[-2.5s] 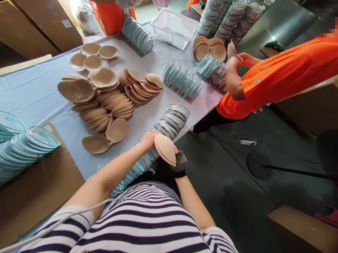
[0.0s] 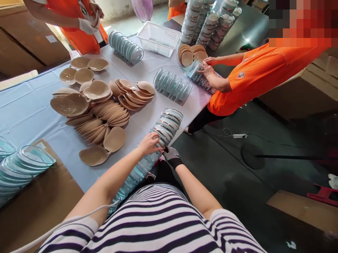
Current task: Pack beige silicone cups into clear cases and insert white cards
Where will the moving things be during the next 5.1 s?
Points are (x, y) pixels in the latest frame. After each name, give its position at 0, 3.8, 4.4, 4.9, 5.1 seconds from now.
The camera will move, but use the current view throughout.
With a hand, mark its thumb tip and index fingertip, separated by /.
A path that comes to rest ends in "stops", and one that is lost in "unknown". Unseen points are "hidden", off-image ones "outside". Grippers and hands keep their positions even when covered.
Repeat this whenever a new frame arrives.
beige silicone cup pair: (105, 148) (105, 148) (105, 148) (101, 152) (93, 153)
bunch of white and teal cards: hidden (132, 90) (124, 146) (124, 142) (124, 142)
left hand: (161, 149)/(158, 144) (161, 146)/(159, 131) (127, 190)/(117, 179) (120, 186)/(114, 175) (96, 179)/(89, 169)
right hand: (162, 151)/(162, 150) (139, 92)/(138, 94) (132, 141)/(130, 138) (106, 146)/(106, 143) (91, 148)/(94, 148)

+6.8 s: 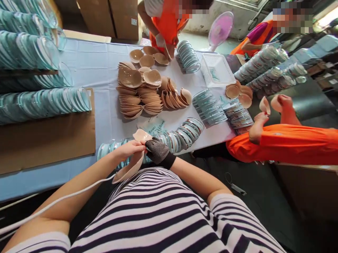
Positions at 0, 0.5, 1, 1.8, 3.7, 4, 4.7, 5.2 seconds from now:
beige silicone cup pair: (135, 157) (128, 156) (134, 152) (136, 139) (138, 141) (144, 140) (167, 149) (181, 156)
single white card: hidden hidden hidden hidden (138, 139) (144, 136) (164, 149) (177, 158)
left hand: (148, 147)/(146, 153) (146, 137)/(144, 144) (142, 137)/(142, 141) unknown
right hand: (145, 150)/(141, 143) (145, 139)/(145, 138) (148, 131)/(145, 129) (138, 147)/(132, 147) (148, 138)/(146, 138) (152, 147)/(157, 131) unknown

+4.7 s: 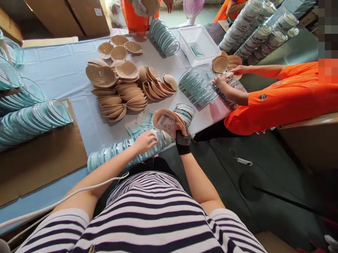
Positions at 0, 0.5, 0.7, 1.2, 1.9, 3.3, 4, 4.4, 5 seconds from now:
beige silicone cup pair: (157, 143) (175, 145) (168, 142) (163, 153) (159, 152) (161, 143) (160, 142) hidden hidden
single white card: (155, 143) (171, 148) (165, 143) hidden hidden hidden hidden hidden hidden
stack of clear cases with beige cups: (181, 117) (181, 117) (181, 117) (181, 117) (181, 117) (181, 117) (181, 117) (181, 117) (174, 126)
left hand: (157, 142)/(159, 139) (156, 144)/(158, 141) (158, 146)/(154, 143) (155, 147)/(156, 141) (156, 143)/(157, 142) (157, 149)/(162, 129) (157, 149)/(163, 136) (158, 150)/(159, 143) (148, 152)/(151, 135)

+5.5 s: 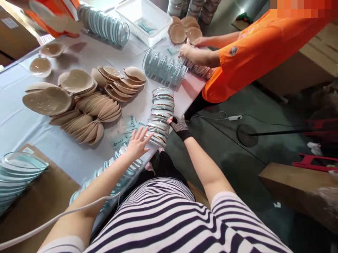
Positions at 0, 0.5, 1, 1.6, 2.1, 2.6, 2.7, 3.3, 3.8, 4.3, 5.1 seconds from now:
stack of clear cases with beige cups: (161, 117) (164, 122) (166, 127) (166, 124) (167, 123) (166, 125) (165, 126) (165, 122) stops
left hand: (148, 149)/(152, 134) (168, 147)/(166, 133) (158, 98)/(159, 100) (154, 99)/(155, 102) (157, 99)/(157, 104) (158, 101)/(156, 101) (159, 105)/(156, 101) (157, 102)/(157, 103) (162, 107)/(156, 97) (161, 108)/(158, 98) (164, 108)/(160, 97)
right hand: (167, 121)/(167, 121) (156, 98)/(158, 98) (168, 102)/(165, 101) (165, 109)/(162, 108) (166, 104)/(168, 107) (158, 104)/(158, 107) (169, 107)/(167, 110) (169, 110)/(171, 115) (168, 108)/(166, 111) (176, 121)/(176, 122) (158, 120)/(160, 123)

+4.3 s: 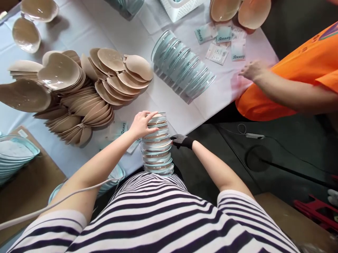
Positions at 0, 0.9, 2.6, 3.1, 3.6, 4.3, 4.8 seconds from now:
stack of clear cases with beige cups: (157, 144) (155, 144) (154, 137) (150, 130) (148, 133) stops
left hand: (157, 128)/(157, 112) (159, 129)/(159, 112) (154, 166)/(162, 155) (159, 164)/(159, 147) (150, 160)/(134, 146) (147, 160)/(133, 148) (143, 160)/(132, 148)
right hand: (171, 143)/(171, 145) (148, 141)/(151, 143) (171, 157)/(167, 155) (161, 154)/(159, 156) (151, 159)/(155, 156) (151, 158)/(151, 155) (146, 163)/(147, 158)

